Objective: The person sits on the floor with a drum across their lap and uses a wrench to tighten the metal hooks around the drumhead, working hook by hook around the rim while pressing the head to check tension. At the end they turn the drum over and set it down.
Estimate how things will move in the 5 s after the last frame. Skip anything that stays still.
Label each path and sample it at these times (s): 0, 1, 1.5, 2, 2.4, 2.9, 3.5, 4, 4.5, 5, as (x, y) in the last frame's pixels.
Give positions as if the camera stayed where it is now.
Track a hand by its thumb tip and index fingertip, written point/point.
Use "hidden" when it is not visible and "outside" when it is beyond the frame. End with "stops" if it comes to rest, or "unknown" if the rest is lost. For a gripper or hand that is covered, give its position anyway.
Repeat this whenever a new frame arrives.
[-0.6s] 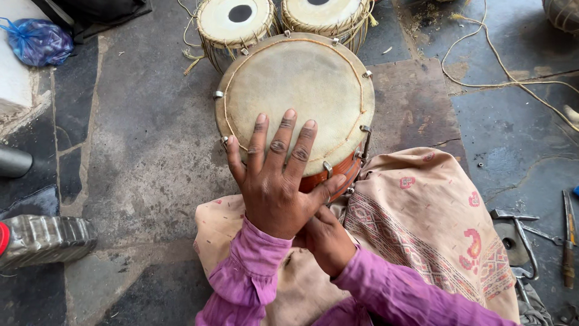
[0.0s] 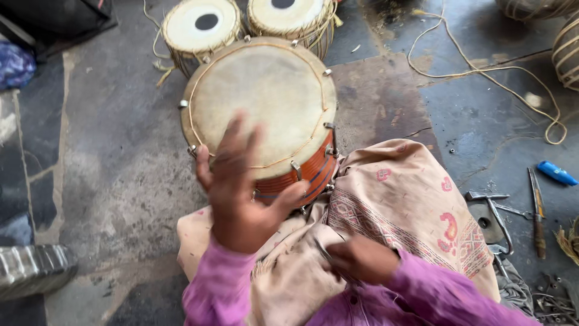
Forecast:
orange barrel drum with blue stripes: (262, 122) (321, 107) (332, 113) (344, 122) (347, 121) (364, 114) (362, 114) (370, 117) (372, 116) (372, 121)
small metal wrench: (325, 253) (369, 253) stops
left hand: (305, 185)/(259, 129) (270, 40)/(260, 16) (281, 75)/(270, 40) (279, 98)/(270, 61) (285, 100)/(275, 63) (302, 93)/(294, 54) (319, 59)/(319, 30) (327, 67)/(329, 34) (315, 73)/(317, 40) (314, 90)/(312, 53)
right hand: (332, 261)/(344, 265) (422, 134)/(460, 39) (377, 180)/(392, 96) (486, 138)/(496, 78) (415, 205)/(453, 113) (400, 197)/(416, 114) (391, 162)/(397, 101) (506, 155)/(519, 69) (462, 192)/(502, 88) (396, 192)/(423, 108)

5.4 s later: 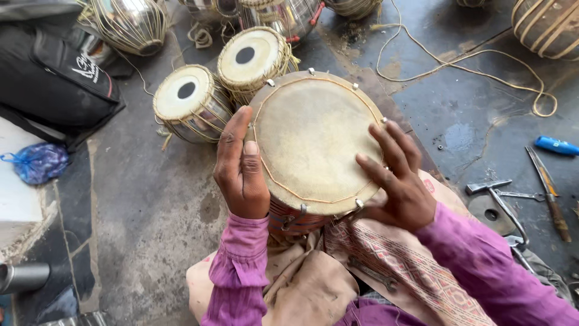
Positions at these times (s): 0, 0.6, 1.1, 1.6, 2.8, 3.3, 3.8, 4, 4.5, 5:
orange barrel drum with blue stripes: (314, 154) (296, 150) (262, 161) (233, 179) (378, 165) (416, 181) (417, 185) (397, 202) (340, 204) (339, 196)
left hand: (247, 141)/(245, 109) (227, 141)/(228, 112) (193, 151)/(188, 127) (182, 181)/(178, 160) (258, 176)/(276, 172) (259, 236)/(258, 217) (243, 251)/(239, 231) (257, 260)/(244, 235) (237, 208)/(250, 198) (228, 198)/(241, 192)
right hand: (349, 210)/(363, 135) (349, 225)/(345, 149) (303, 202)/(284, 126) (259, 183)/(230, 142) (457, 130)/(463, 100) (501, 167)/(505, 144) (505, 172)/(506, 155) (519, 180)/(520, 164) outside (464, 249)/(486, 207)

